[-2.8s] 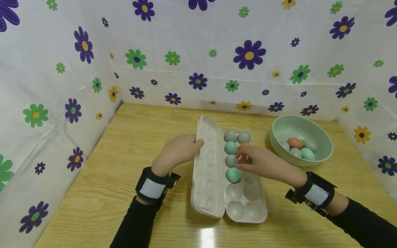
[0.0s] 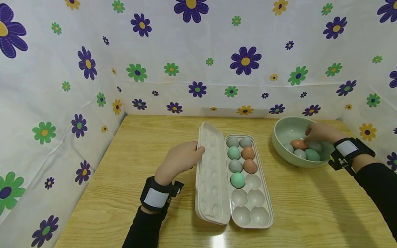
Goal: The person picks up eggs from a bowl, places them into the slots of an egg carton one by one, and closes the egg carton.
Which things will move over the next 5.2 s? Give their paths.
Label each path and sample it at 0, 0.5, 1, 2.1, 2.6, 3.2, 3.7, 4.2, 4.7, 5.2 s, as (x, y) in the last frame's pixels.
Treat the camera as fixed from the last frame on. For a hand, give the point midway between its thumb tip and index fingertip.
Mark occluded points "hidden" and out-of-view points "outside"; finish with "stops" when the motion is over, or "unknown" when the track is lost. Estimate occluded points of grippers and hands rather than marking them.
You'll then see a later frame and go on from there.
grey egg: (315, 146) (314, 146) (313, 145) (299, 136) (287, 139) (278, 146) (269, 158) (256, 169) (253, 180) (253, 181)
right hand: (292, 137) (292, 143) (292, 143) (281, 136) (270, 139) (262, 146) (254, 159) (243, 170) (238, 174) (240, 176)

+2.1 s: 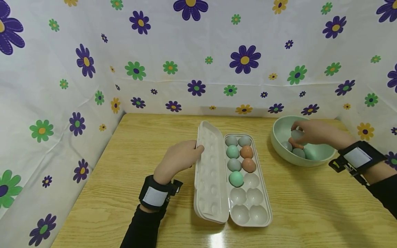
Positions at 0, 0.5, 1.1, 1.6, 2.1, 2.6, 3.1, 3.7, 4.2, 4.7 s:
grey egg: (298, 136) (286, 139) (277, 145) (268, 157) (254, 168) (251, 179) stops
right hand: (280, 135) (269, 138) (261, 145) (253, 158) (242, 169) (236, 173) stops

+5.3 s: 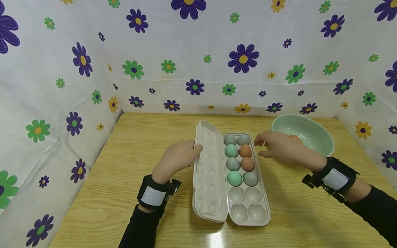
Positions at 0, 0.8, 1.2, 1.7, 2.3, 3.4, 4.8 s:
brown egg: (295, 139) (295, 139) (295, 142) (296, 141) (296, 141) (294, 135) (278, 145)
right hand: (247, 148) (272, 129) (275, 134) (277, 138) (277, 138) (278, 134) (263, 144)

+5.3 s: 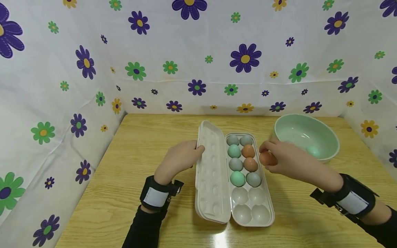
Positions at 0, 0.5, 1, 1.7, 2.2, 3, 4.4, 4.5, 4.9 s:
brown egg: (268, 158) (259, 171) (249, 186) (241, 194) stops
right hand: (253, 157) (246, 168) (237, 183) (232, 191) (231, 190) (231, 189) (280, 124) (281, 125) (283, 131)

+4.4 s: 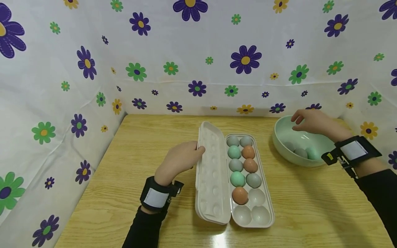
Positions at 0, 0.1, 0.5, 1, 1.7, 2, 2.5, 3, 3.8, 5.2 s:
right hand: (280, 126) (281, 126) (283, 132) (286, 145) (291, 151) (290, 150) (290, 150) (290, 151) (290, 151) (295, 142)

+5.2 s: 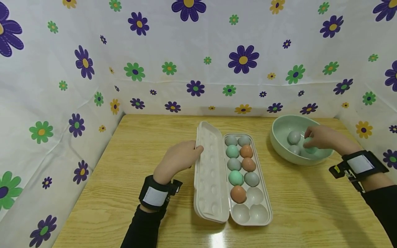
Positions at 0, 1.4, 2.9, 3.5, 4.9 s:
mint green egg: (310, 145) (296, 145) (266, 178) (257, 191) (255, 194)
right hand: (292, 141) (277, 144) (251, 175) (243, 188) (242, 190)

